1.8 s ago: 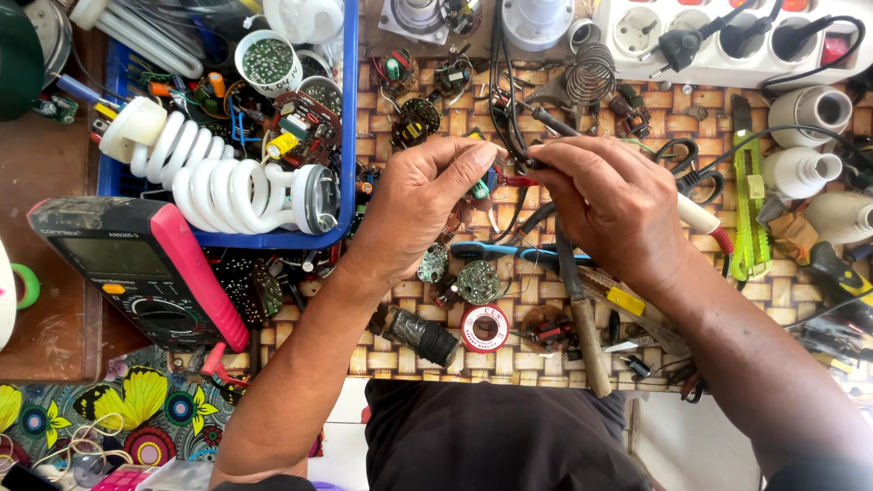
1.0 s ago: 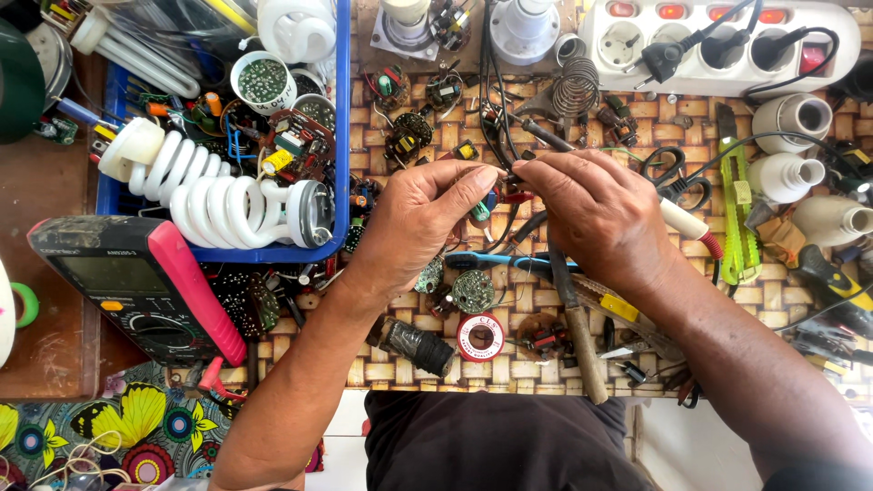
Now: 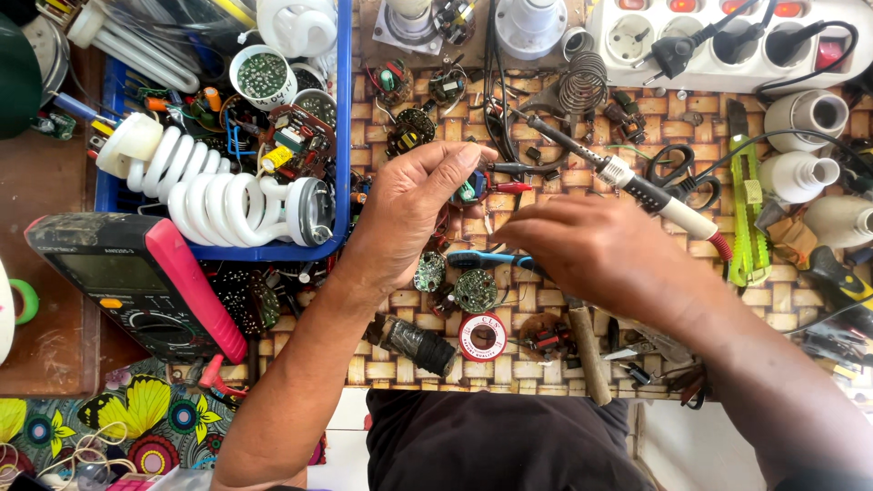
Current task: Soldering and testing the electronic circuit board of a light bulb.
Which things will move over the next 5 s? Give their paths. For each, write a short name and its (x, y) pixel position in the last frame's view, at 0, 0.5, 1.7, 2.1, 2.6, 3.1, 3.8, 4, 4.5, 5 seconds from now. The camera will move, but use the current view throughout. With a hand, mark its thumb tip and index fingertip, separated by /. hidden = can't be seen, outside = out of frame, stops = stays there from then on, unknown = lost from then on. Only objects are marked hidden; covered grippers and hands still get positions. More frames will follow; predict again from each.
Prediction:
small round circuit board with green capacitor: (469, 188) (467, 188) (466, 176) (487, 187) (498, 196) (518, 226) (498, 235) (490, 232) (489, 239) (491, 241)
red alligator clip: (513, 187) (512, 185) (521, 159) (540, 165) (519, 176) hidden hidden hidden hidden hidden
black alligator clip: (509, 168) (510, 167) (504, 141) (520, 151) (508, 160) hidden hidden hidden hidden hidden
black test lead with metal tip: hidden hidden (516, 233) (505, 273) (535, 234) (538, 227) hidden hidden hidden hidden
black test lead with insulated clip: hidden hidden hidden hidden hidden (583, 183) (537, 122) (537, 167) (527, 184) (529, 185)
left hand: (474, 154)/(495, 159) (471, 152)/(493, 157) (451, 145)/(482, 143) (477, 156)/(507, 158) (493, 174)/(501, 152) (527, 210)/(526, 197) (506, 195)/(519, 177) (503, 185)/(510, 170) (511, 189)/(516, 170) (511, 193)/(517, 175)
right hand: (520, 240)/(494, 243) (532, 250)/(523, 245) (508, 244)/(509, 221) (480, 275)/(485, 223) (510, 213)/(523, 207) (543, 182)/(542, 188) (593, 155)/(550, 132) (549, 182)/(529, 152) (525, 194)/(534, 174) (539, 191)/(539, 178)

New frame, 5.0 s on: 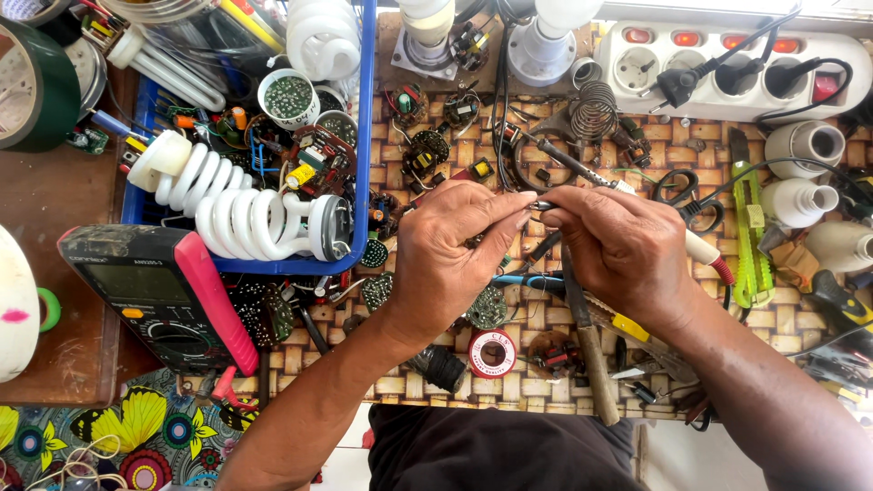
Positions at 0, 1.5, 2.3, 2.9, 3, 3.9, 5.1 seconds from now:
small round circuit board with green capacitor: (505, 259) (488, 236) (500, 232) (510, 228) (503, 228) (475, 227) (550, 242)
black test lead with insulated clip: (542, 206) (516, 181) (529, 211) (456, 223) (450, 212) (431, 191) hidden
left hand: (524, 213)/(531, 196) (490, 184)/(495, 174) (560, 232)/(535, 230) (505, 205)/(499, 196) (497, 200)/(491, 185) (478, 182)/(468, 179) (580, 195)/(588, 188)
right hand: (551, 212)/(551, 199) (502, 275)/(502, 273) (549, 210)/(554, 208) (620, 191)/(621, 188) (646, 154)/(636, 151) (544, 224)/(552, 218) (691, 93)/(699, 72)

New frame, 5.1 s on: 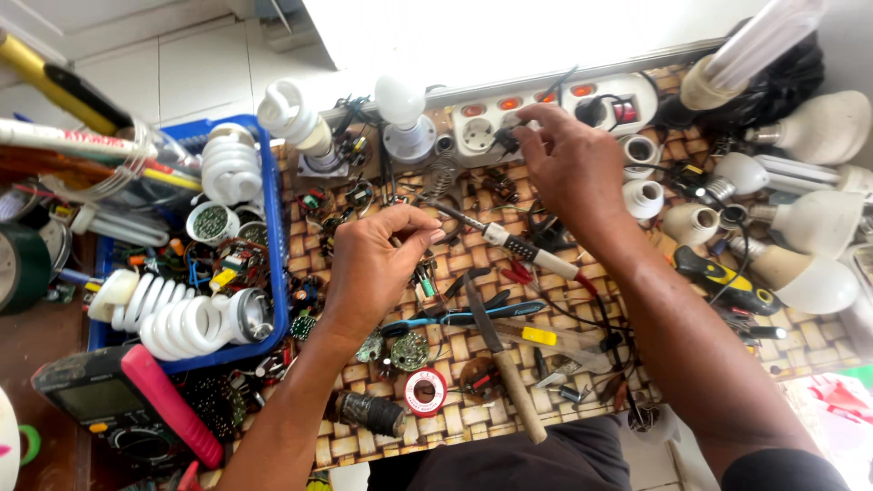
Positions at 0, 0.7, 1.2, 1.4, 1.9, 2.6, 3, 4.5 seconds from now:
small round circuit board with green capacitor: (424, 273) (447, 262) (452, 261) (449, 262) (450, 260) (450, 261) (449, 262) (366, 280)
black two-pin power plug: (507, 138) (517, 128) (525, 123) (523, 120) (531, 98) (521, 107) (520, 110) (505, 119)
left hand: (437, 230)/(440, 224) (457, 224)/(461, 220) (461, 226)/(465, 222) (463, 224)/(467, 220) (463, 225)/(463, 224) (464, 222)/(465, 219) (461, 221)/(463, 219) (357, 241)/(355, 234)
right hand: (513, 134)/(514, 117) (516, 115)/(514, 108) (526, 104)/(534, 89) (522, 101)/(529, 85) (538, 81)/(544, 69) (524, 93)/(530, 81) (521, 97)/(525, 88) (435, 247)/(428, 250)

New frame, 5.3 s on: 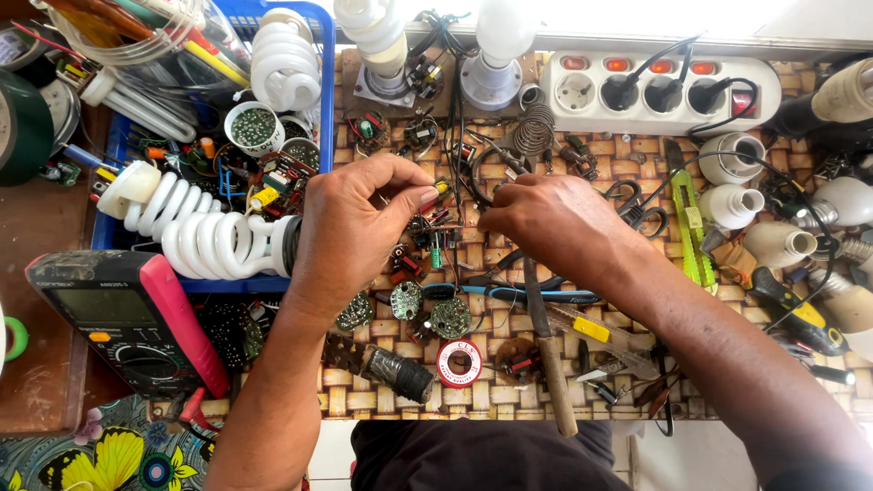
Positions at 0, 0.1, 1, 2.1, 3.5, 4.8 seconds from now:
small round circuit board with green capacitor: (435, 241) (436, 243) (439, 244) (444, 252) (446, 204) (439, 205)
black test lead with metal tip: (480, 207) (481, 208) (468, 202) (468, 197) (487, 218) (485, 224)
left hand: (439, 192)/(431, 185) (438, 192)/(430, 187) (432, 190)/(434, 191) (443, 197)/(447, 198) (438, 140)/(438, 138) (438, 134)/(436, 128)
right hand: (514, 233)/(492, 235) (513, 235)/(499, 235) (480, 200)/(479, 196) (483, 192)/(481, 190) (496, 220)/(493, 221) (497, 214)/(492, 217)

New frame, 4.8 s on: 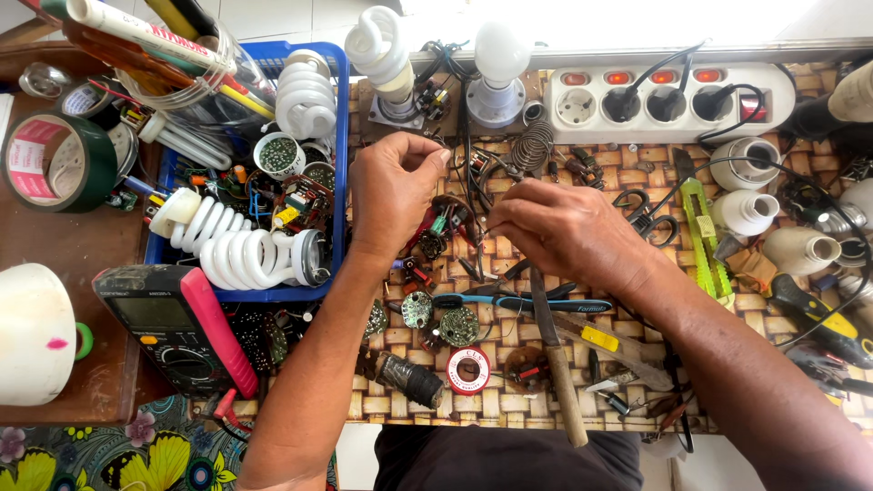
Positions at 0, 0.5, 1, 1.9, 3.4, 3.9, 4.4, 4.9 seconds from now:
black test lead with metal tip: (483, 235) (482, 231) (484, 228) (487, 228) (488, 216) (487, 217) (493, 221) (501, 233)
left hand: (441, 152)/(440, 147) (442, 158)/(437, 155) (454, 153)/(449, 151) (454, 274)/(421, 283) (461, 229)/(452, 221) (464, 236)/(457, 230) (461, 236)/(452, 233) (452, 233)/(448, 228)
right hand: (494, 225)/(490, 227) (496, 223)/(494, 221) (502, 220)/(496, 216) (502, 221)/(498, 214) (495, 222)/(491, 215) (495, 223)/(493, 219) (505, 224)/(505, 218) (508, 238)/(512, 235)

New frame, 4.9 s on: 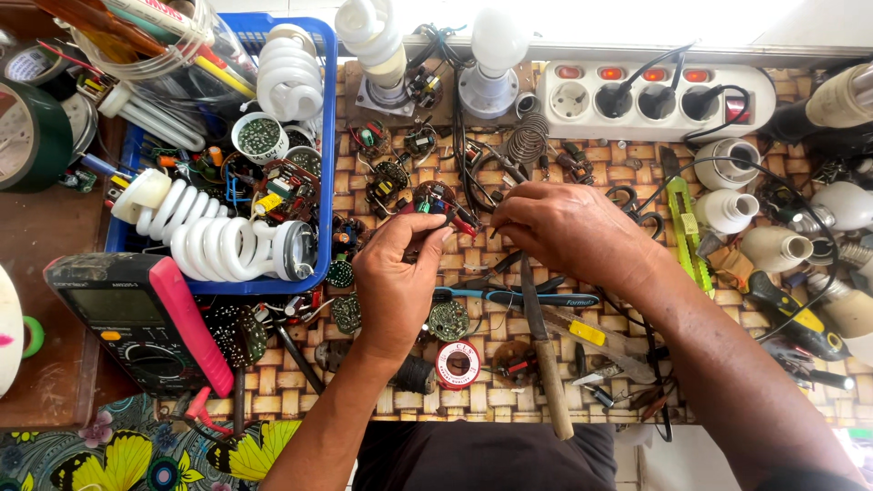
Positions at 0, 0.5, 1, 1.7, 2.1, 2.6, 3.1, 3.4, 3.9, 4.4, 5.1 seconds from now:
black two-pin power plug: (614, 100) (614, 100) (616, 96) (626, 90) (634, 83) (621, 90) (618, 95) stops
red alligator clip: (464, 225) (464, 225) (472, 225) (482, 219) (482, 222) (482, 221) (479, 217) (480, 220) (475, 224) (470, 225) (465, 226)
black alligator clip: (468, 215) (467, 216) (476, 215) (485, 208) (486, 211) (485, 209) (483, 210) (483, 211) (478, 215) (473, 217) (466, 213)
black test lead with metal tip: (492, 226) (504, 226) (504, 226) (504, 226) (504, 226) (504, 226) (504, 226) (504, 226) (504, 226) (494, 219) (480, 210)
left hand: (447, 225)/(442, 219) (444, 231)/(442, 222) (450, 229)/(448, 219) (464, 235)/(458, 216) (464, 239)/(460, 223) (465, 238)/(461, 222) (465, 234)/(461, 219) (460, 230)/(458, 219) (457, 233)/(453, 221) (454, 233)/(452, 225) (447, 231)/(445, 228)
right hand: (501, 232)/(505, 228) (588, 140)/(579, 144) (616, 79)/(626, 90) (629, 84)/(631, 94) (642, 73)/(647, 80) (628, 85)/(637, 87) (616, 90)/(622, 105) (621, 91)/(623, 98) (557, 175)/(548, 181) (512, 226)/(501, 229) (492, 208)/(486, 202)

